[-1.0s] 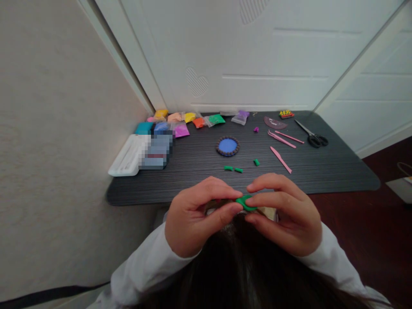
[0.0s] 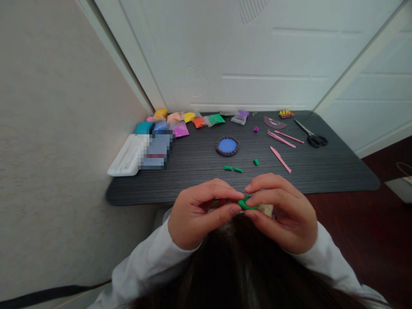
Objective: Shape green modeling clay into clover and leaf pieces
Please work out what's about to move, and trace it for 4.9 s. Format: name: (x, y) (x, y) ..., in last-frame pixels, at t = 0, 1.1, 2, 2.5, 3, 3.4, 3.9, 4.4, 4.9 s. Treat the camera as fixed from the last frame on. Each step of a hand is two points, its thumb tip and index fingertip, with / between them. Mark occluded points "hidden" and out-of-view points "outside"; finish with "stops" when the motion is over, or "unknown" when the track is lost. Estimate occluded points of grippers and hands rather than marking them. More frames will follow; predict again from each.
left hand: (234, 212)/(245, 200) (238, 204)/(240, 194) (237, 202)/(239, 193) (237, 201)/(239, 192) (235, 198)/(237, 188) stops
right hand: (251, 214)/(247, 206) (247, 207)/(244, 200) (245, 206)/(241, 200) (244, 205)/(242, 200) (246, 206)/(243, 201) (246, 207)/(243, 199) (246, 204)/(242, 197) stops

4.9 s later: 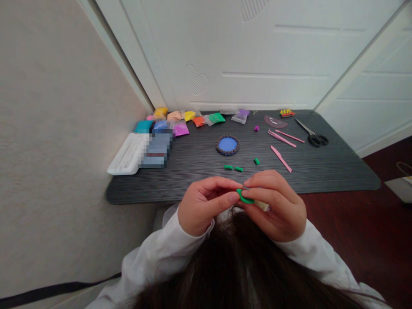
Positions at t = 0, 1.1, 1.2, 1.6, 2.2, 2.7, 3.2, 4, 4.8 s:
flattened green clay leaf: (245, 197) (244, 191) (245, 191) (244, 189) (241, 189) (241, 192) (241, 194) (246, 206) (246, 191)
left hand: (238, 198)/(240, 188) (235, 198)/(239, 187) (236, 199)/(241, 188) (236, 201)/(241, 184) (231, 194)/(238, 187) (230, 196)/(235, 189) (228, 197)/(233, 189) (233, 207)/(241, 199) (241, 208)/(242, 184)
right hand: (245, 203)/(243, 197) (257, 205)/(259, 182) (259, 203)/(255, 183) (253, 198)/(252, 188) (249, 201)/(247, 192) (248, 205)/(248, 197) (248, 209)/(248, 199) (251, 210)/(253, 202) (252, 197)/(250, 190)

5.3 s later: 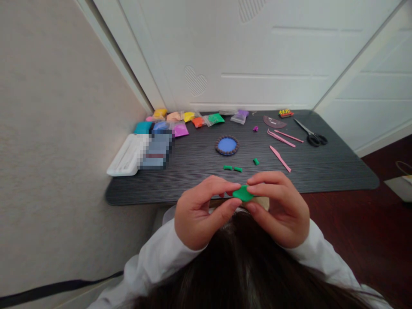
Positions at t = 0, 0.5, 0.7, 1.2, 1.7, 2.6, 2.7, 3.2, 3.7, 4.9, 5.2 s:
flattened green clay leaf: (243, 194) (243, 196) (244, 196) (245, 196) (245, 196) (246, 195) (246, 195) (245, 195) (244, 196) (239, 201) (239, 200)
left hand: (234, 205)/(241, 189) (236, 200)/(244, 189) (234, 198)/(242, 189) (237, 200)/(243, 190) (239, 201)/(245, 190) (239, 203)/(247, 190) (239, 204)/(247, 191) (238, 201)/(247, 190) (234, 197)/(244, 189) stops
right hand: (251, 209)/(251, 192) (249, 208)/(248, 201) (249, 207)/(249, 199) (248, 209)/(248, 202) (249, 208)/(249, 201) (250, 208)/(249, 200) (250, 207)/(249, 200) (251, 207)/(250, 200) (250, 209)/(251, 200) (246, 209)/(244, 208) (251, 207)/(249, 204)

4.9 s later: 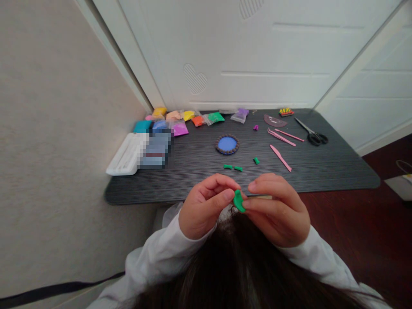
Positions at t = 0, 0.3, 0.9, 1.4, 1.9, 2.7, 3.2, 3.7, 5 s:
flattened green clay leaf: (239, 201) (239, 200) (243, 192) (244, 192) (243, 192) (245, 195) (239, 191) (245, 192) (246, 201)
left hand: (236, 194)/(239, 190) (235, 194)/(237, 184) (237, 200)/(243, 190) (238, 203)/(237, 176) (238, 203)/(237, 175) (237, 201)/(237, 179) (233, 192)/(233, 181) (235, 197)/(239, 184) (239, 210)/(245, 204)
right hand: (246, 209)/(244, 207) (251, 207)/(249, 203) (251, 195)/(248, 188) (250, 197)/(247, 188) (251, 198)/(247, 189) (253, 200)/(250, 185) (244, 205)/(242, 193) (250, 203)/(248, 193) (249, 208)/(248, 193)

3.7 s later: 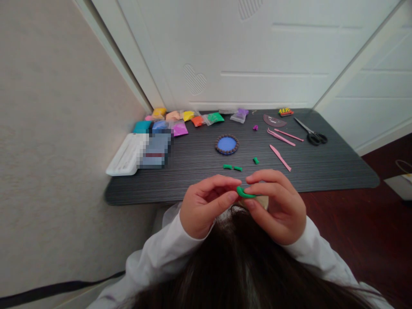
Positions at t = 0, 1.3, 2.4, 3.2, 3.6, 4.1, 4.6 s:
flattened green clay leaf: (244, 192) (246, 201) (247, 206) (244, 202) (246, 202) (245, 200) (244, 198)
left hand: (235, 197)/(238, 184) (238, 210)/(244, 204) (239, 215)/(246, 210) (237, 212)/(242, 203) (237, 212)/(242, 207) (237, 208)/(241, 204) (236, 204)/(239, 200)
right hand: (249, 203)/(247, 193) (248, 208)/(247, 193) (253, 206)/(247, 202) (249, 208)/(246, 203) (250, 206)/(246, 203) (248, 203)/(245, 198) (250, 201)/(246, 199)

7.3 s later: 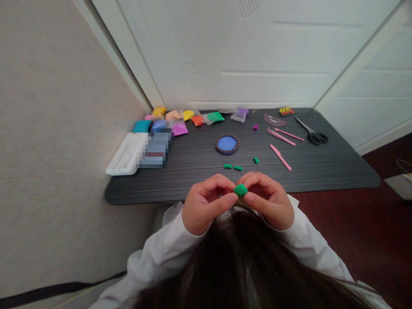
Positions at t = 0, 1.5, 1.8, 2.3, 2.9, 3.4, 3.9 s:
flattened green clay leaf: (241, 190) (240, 188) (241, 187) (240, 188) (239, 185) (236, 183) (232, 178)
left hand: (237, 198)/(238, 193) (236, 195)/(238, 192) (236, 197)/(238, 193) (236, 197)/(239, 192) (234, 195)/(235, 179) (231, 188)/(231, 178) (228, 183)/(227, 174)
right hand: (245, 198)/(243, 192) (244, 196)/(243, 184) (245, 194)/(247, 179) (244, 195)/(246, 180) (246, 193)/(246, 183) (242, 191)/(241, 182) (236, 186)/(236, 178)

